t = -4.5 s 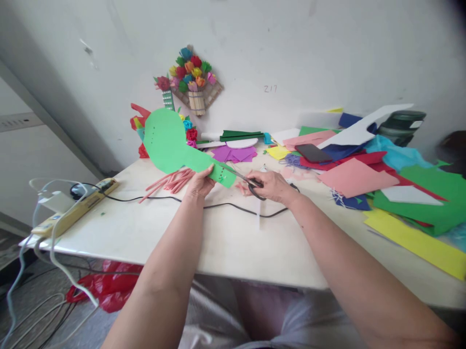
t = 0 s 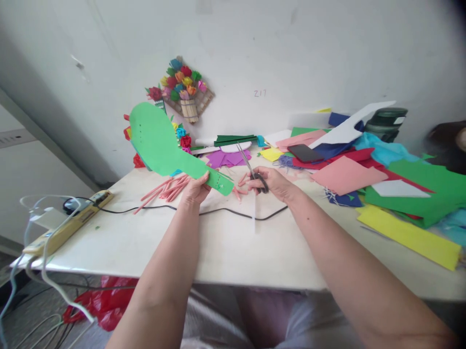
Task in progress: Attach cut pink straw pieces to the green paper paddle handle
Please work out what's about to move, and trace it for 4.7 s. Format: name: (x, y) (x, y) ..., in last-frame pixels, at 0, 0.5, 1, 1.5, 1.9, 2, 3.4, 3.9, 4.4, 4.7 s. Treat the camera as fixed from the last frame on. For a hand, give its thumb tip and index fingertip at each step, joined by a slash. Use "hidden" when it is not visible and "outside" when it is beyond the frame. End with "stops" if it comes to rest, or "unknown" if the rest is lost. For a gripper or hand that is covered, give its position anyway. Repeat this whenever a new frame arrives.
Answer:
green and white paper paddle: (170, 154) (161, 151) (172, 147) (179, 149) (187, 154) (188, 155) (177, 162) stops
black-handled scissors: (251, 172) (242, 172) (240, 173) (241, 174) (245, 173) (245, 173) (245, 187) (241, 185) stops
left hand: (210, 172)/(206, 162) (216, 175)/(214, 170) (219, 178)/(217, 173) (216, 175)/(214, 169) (217, 175)/(213, 164) (217, 175)/(214, 164) (208, 173)/(204, 165) stops
right hand: (248, 184)/(248, 178) (234, 183)/(239, 175) (232, 184)/(237, 177) (235, 185)/(238, 177) (236, 183)/(242, 175) (236, 183)/(243, 175) (242, 196)/(240, 192) (241, 196)/(243, 187) stops

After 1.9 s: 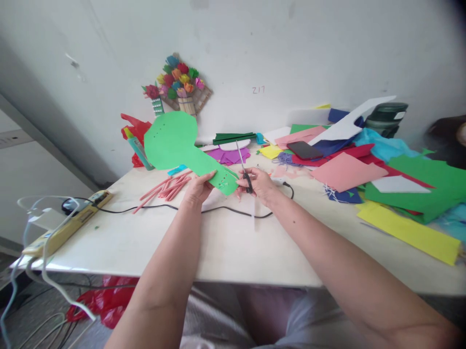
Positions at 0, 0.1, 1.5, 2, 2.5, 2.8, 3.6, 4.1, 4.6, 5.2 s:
green and white paper paddle: (185, 152) (186, 153) (175, 161) (173, 160) stops
black-handled scissors: (244, 171) (244, 171) (244, 185) (240, 183) stops
right hand: (235, 182)/(241, 173) (235, 181)/(242, 173) (241, 195)/(240, 190) (240, 194)/(242, 185) (240, 194)/(242, 186) (241, 193)/(242, 187) (242, 194)/(240, 187) (243, 192)/(241, 187) (243, 191)/(241, 186) (241, 193)/(240, 185)

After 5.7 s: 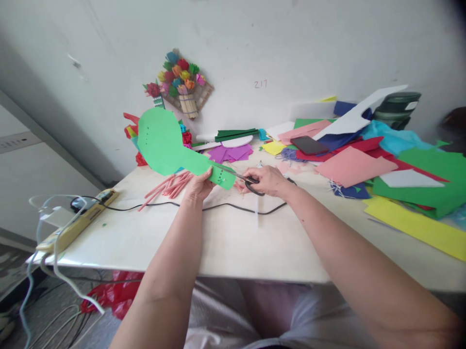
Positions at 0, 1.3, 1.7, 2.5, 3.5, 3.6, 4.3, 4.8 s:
green and white paper paddle: (175, 154) (182, 152) (184, 151) (187, 151) (171, 158) (169, 158) (182, 151) (178, 139)
black-handled scissors: (241, 177) (241, 178) (242, 177) (245, 177) (256, 172) (257, 165) (235, 175) (249, 160)
left hand: (212, 170)/(210, 161) (216, 171)/(215, 165) (219, 172)/(218, 166) (219, 172)/(218, 167) (209, 166)/(204, 157) (209, 166)/(205, 157) (220, 163)/(217, 164) (219, 160)/(218, 158)
right hand: (244, 189)/(242, 183) (243, 188)/(245, 182) (243, 188)/(244, 178) (242, 184)/(237, 170) (253, 180)/(253, 179) (250, 176)/(251, 170) (244, 178)/(236, 172) (247, 169)/(246, 160)

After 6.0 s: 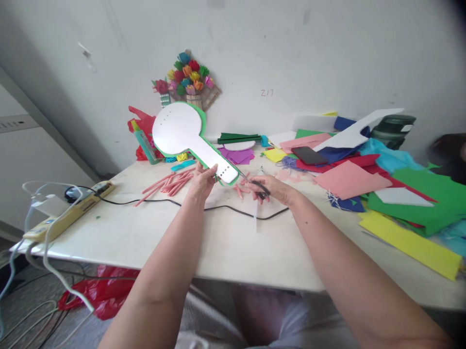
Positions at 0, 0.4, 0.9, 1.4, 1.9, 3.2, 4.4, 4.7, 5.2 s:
green and white paper paddle: (189, 139) (190, 138) (191, 139) (190, 140) (194, 139) (200, 140) (205, 140) (201, 139) (197, 140)
black-handled scissors: (252, 182) (250, 182) (250, 181) (251, 181) (250, 180) (248, 179) (247, 178) (249, 179) (284, 161)
left hand: (218, 167)/(208, 154) (219, 167)/(210, 156) (218, 167)/(209, 156) (217, 167)/(208, 155) (220, 168)/(212, 156) (223, 170)/(217, 158) (226, 171)/(220, 161) (223, 171)/(217, 160) (219, 170)/(213, 158)
right hand: (246, 185)/(248, 192) (244, 184)/(248, 193) (246, 185)/(247, 191) (246, 186)/(243, 188) (244, 185)/(244, 191) (243, 187)/(247, 193) (242, 185)/(246, 191) (243, 186)/(240, 184) (283, 171)/(287, 169)

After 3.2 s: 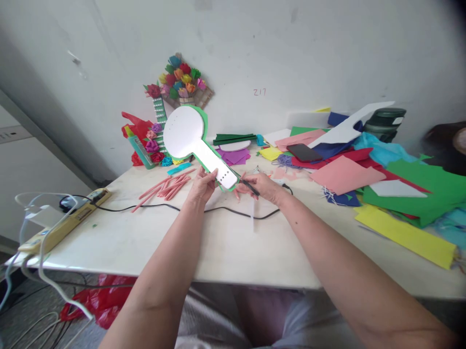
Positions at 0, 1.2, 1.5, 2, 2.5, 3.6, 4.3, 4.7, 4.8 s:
green and white paper paddle: (194, 142) (199, 143) (195, 142) (191, 142) (191, 145) (185, 141) (179, 152) stops
black-handled scissors: (241, 180) (240, 179) (242, 180) (278, 160) (282, 174) (289, 178) stops
left hand: (218, 172)/(211, 160) (221, 173)/(215, 163) (218, 172)/(212, 162) (214, 172)/(207, 160) (218, 174)/(212, 162) (226, 173)/(225, 165) (228, 176)/(228, 168) (224, 174)/(224, 168) (223, 174)/(223, 169)
right hand: (238, 187)/(243, 193) (237, 186)/(242, 192) (239, 187)/(236, 184) (278, 170)/(282, 168) (291, 177)/(291, 173) (243, 179)/(243, 183) (240, 181)/(239, 179) (238, 184)/(233, 175) (237, 183)/(234, 177)

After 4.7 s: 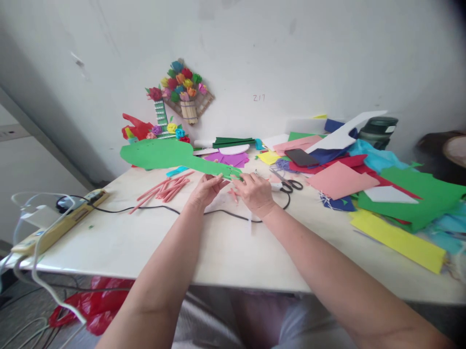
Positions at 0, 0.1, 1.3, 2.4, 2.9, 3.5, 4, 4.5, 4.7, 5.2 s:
green and white paper paddle: (177, 156) (177, 156) (175, 156) (208, 147) (195, 148) stops
white hot glue gun: (274, 184) (274, 184) (274, 184) (274, 184) (274, 184) (263, 176) (239, 181) (236, 182) stops
left hand: (223, 177)/(223, 171) (222, 177)/(222, 172) (224, 180)/(224, 167) (217, 176)/(223, 172) (208, 168)/(213, 166) (209, 170)/(215, 169) (208, 170)/(217, 170) stops
right hand: (236, 187)/(232, 178) (235, 186)/(232, 181) (233, 186)/(238, 170) (241, 179)/(244, 178) (269, 184)/(269, 178) (267, 178)/(271, 174) (241, 189)/(251, 196) (238, 189)/(247, 196) (237, 189)/(245, 196) (235, 190)/(243, 196)

